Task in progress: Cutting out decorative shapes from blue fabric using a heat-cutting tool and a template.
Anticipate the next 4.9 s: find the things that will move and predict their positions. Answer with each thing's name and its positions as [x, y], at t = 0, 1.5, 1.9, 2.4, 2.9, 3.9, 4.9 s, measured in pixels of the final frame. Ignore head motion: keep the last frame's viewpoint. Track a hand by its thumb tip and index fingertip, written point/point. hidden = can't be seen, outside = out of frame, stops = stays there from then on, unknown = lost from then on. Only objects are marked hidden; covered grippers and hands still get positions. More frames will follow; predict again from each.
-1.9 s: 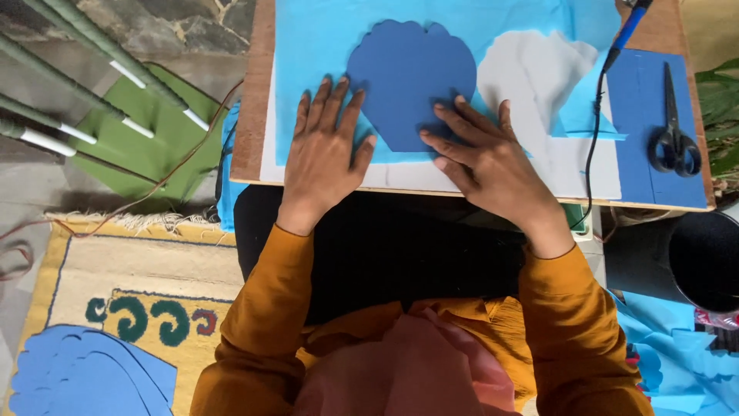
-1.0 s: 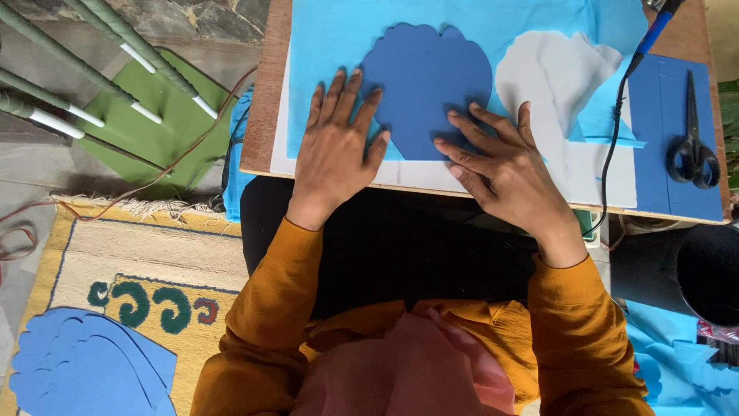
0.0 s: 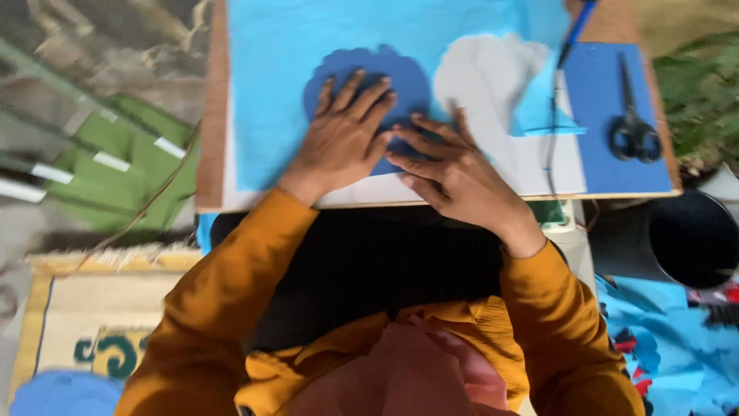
blue and black heat-cutting tool: [578, 25] [507, 66] [503, 67] [496, 82] [483, 105] [468, 153] [447, 199]
left hand: [388, 132]/[388, 96] [404, 147]/[400, 100] [405, 146]/[400, 100] [405, 147]/[407, 105] stops
right hand: [404, 183]/[389, 158] [478, 63]/[489, 59] [477, 63]/[488, 62] [468, 78]/[479, 79] [458, 99]/[470, 93] [445, 143]/[459, 136] [424, 189]/[439, 181]

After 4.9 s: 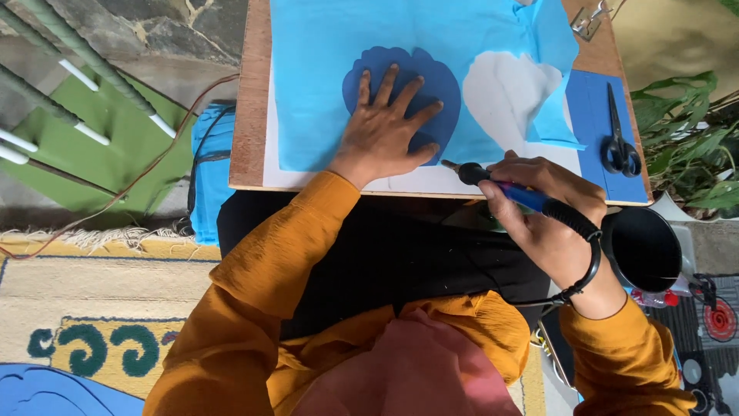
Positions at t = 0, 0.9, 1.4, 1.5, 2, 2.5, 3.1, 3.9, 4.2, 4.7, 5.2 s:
blue and black heat-cutting tool: [522, 195] [549, 185] [547, 177] [546, 171] [541, 143] [541, 118] [536, 92] [522, 51] [518, 40] [500, 34] [487, 28]
right hand: [481, 184]/[499, 177] [505, 175]/[521, 169] [503, 167]/[524, 162] [503, 163]/[523, 158] [505, 130]/[531, 128] [509, 110]/[528, 107] [504, 83]/[524, 92] [494, 46]/[512, 48] [490, 37]/[507, 47] [473, 32]/[492, 41] [464, 23]/[481, 31]

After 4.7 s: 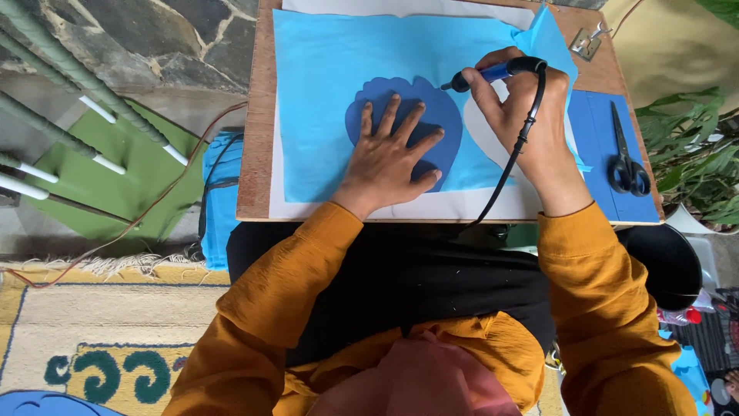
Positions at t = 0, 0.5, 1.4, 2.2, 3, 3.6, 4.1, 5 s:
blue and black heat-cutting tool: [493, 73] [480, 67] [459, 63] [451, 66] [436, 64] [424, 65] [421, 70] [413, 89]
right hand: [467, 71]/[485, 79] [458, 63]/[475, 70] [436, 60]/[455, 65] [427, 65]/[442, 67] [409, 63]/[425, 65] [399, 67]/[414, 69] [394, 74]/[408, 74] [385, 95]/[396, 89]

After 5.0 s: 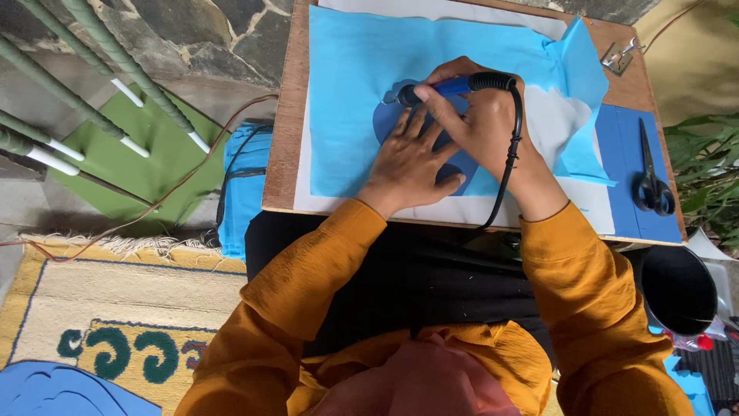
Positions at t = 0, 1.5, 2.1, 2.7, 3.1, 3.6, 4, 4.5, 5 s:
blue and black heat-cutting tool: [450, 87] [435, 107] [415, 86] [416, 108] [453, 114] [671, 197] [526, 251] [450, 195] [434, 182]
left hand: [460, 176]/[458, 137] [453, 171]/[450, 143] [457, 172]/[454, 132] [452, 171]/[449, 142] [460, 176]/[447, 149] [416, 137]/[447, 115] [402, 142]/[430, 111] [401, 134]/[422, 107] [400, 130]/[420, 107]
right hand: [421, 91]/[433, 85] [399, 107]/[427, 118] [391, 94]/[415, 90] [389, 114]/[437, 140] [414, 118]/[428, 109] [702, 223]/[705, 201] [480, 236]/[502, 228] [410, 181]/[430, 171] [401, 169]/[421, 161]

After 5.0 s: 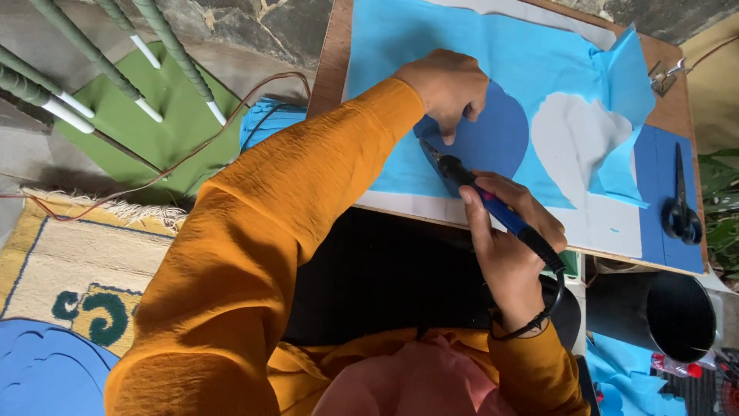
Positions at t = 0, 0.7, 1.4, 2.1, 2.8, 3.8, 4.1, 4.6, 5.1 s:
blue and black heat-cutting tool: [499, 209] [501, 209] [503, 211] [519, 226] [533, 232] [574, 276] [584, 284] [578, 279] [556, 254]
left hand: [441, 140]/[466, 119] [443, 136]/[471, 119] [440, 138]/[466, 124] [440, 163]/[464, 128] [439, 153]/[467, 122] [444, 159]/[471, 120] stops
right hand: [461, 189]/[487, 184] [465, 188]/[490, 181] [466, 189]/[488, 183] [479, 204]/[504, 195] [487, 207]/[509, 198] [521, 245]/[543, 235] [529, 252]/[549, 242] [524, 246]/[545, 238] [508, 227]/[528, 220]

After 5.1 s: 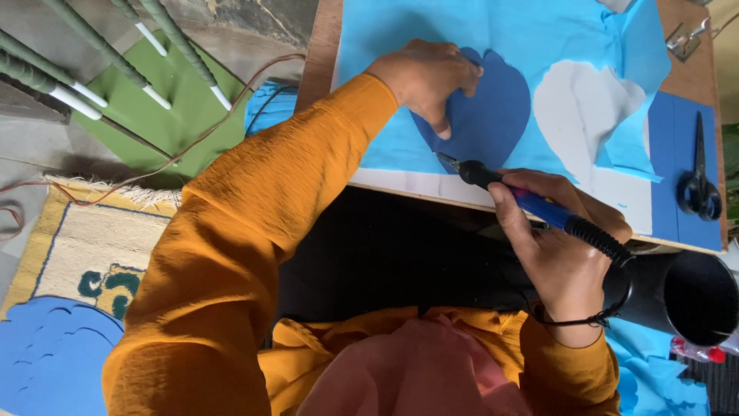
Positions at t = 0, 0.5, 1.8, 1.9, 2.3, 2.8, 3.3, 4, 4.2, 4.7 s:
blue and black heat-cutting tool: [536, 203] [522, 193] [676, 71] [686, 65] [672, 65] stops
light blue fabric sheet: [497, 37] [497, 37] [497, 37] [497, 37] [497, 20] [496, 22] [469, 27] [444, 26] [442, 27] [506, 28]
left hand: [438, 133]/[464, 95] [440, 130]/[464, 98] [452, 143]/[498, 111] [472, 152]/[499, 110] [492, 130]/[496, 100] [485, 139]/[502, 100] [488, 141]/[505, 97] [486, 141]/[501, 99] stops
right hand: [493, 186]/[513, 177] [475, 174]/[498, 165] [697, 80]/[673, 50] [704, 87]/[698, 44] [517, 186]/[526, 153] [582, 118]/[578, 108] [523, 48]/[523, 34] [472, 26]/outside [467, 27]/outside [417, 13]/outside

